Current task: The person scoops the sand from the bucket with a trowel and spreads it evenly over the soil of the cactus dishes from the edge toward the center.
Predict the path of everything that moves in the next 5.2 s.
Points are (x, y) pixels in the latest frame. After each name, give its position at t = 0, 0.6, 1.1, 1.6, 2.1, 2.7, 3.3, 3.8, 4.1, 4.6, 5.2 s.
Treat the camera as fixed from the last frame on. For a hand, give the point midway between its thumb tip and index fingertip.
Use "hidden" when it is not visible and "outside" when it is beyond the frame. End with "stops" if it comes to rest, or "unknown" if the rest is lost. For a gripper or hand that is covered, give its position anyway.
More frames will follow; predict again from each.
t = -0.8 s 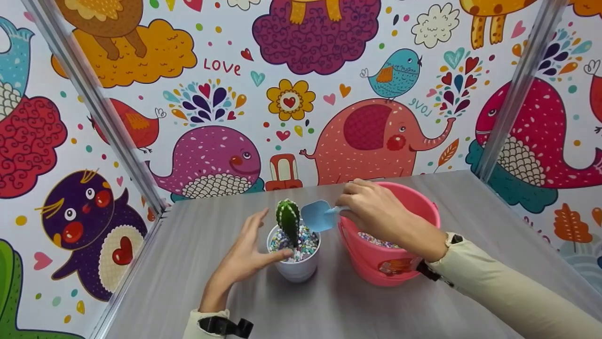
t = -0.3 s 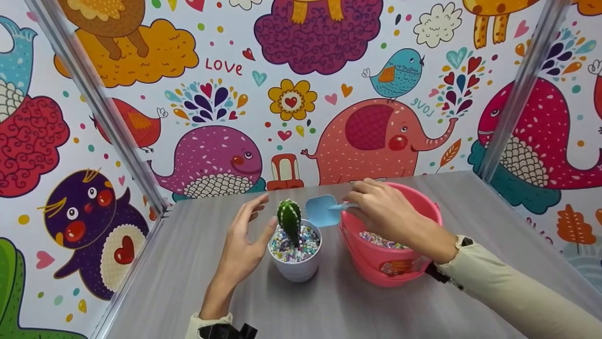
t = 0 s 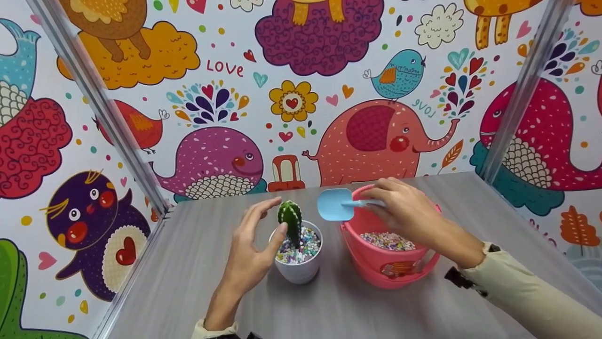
light blue plastic trowel: (339, 204) (383, 207) (396, 235) (402, 237) (396, 237) (387, 240) (379, 239) (377, 236) (376, 229) (382, 220) (382, 216)
left hand: (283, 217) (326, 228) (353, 228) stops
right hand: (362, 211) (406, 216) (406, 232) (409, 232) (403, 230) (396, 237) (394, 242) (393, 239) (396, 231) (404, 225) (407, 225)

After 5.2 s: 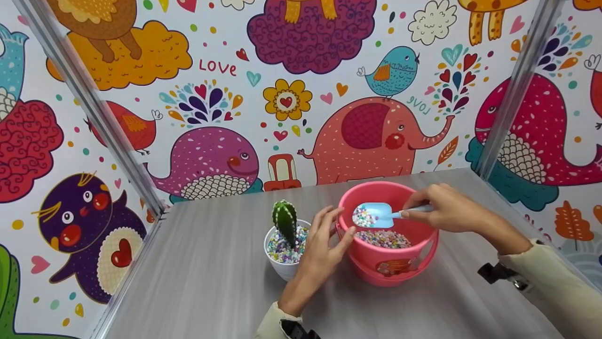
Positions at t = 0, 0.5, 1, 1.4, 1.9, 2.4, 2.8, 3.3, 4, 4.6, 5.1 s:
light blue plastic trowel: (377, 215) (371, 211) (353, 210) (337, 213) (329, 213) (322, 215) (322, 218) (322, 222) (322, 214) stops
left hand: (350, 223) (340, 220) (295, 213) (281, 220) (288, 240) stops
right hand: (402, 222) (397, 217) (379, 218) (362, 219) (347, 215) (337, 215) (338, 217) (338, 221) (337, 213) stops

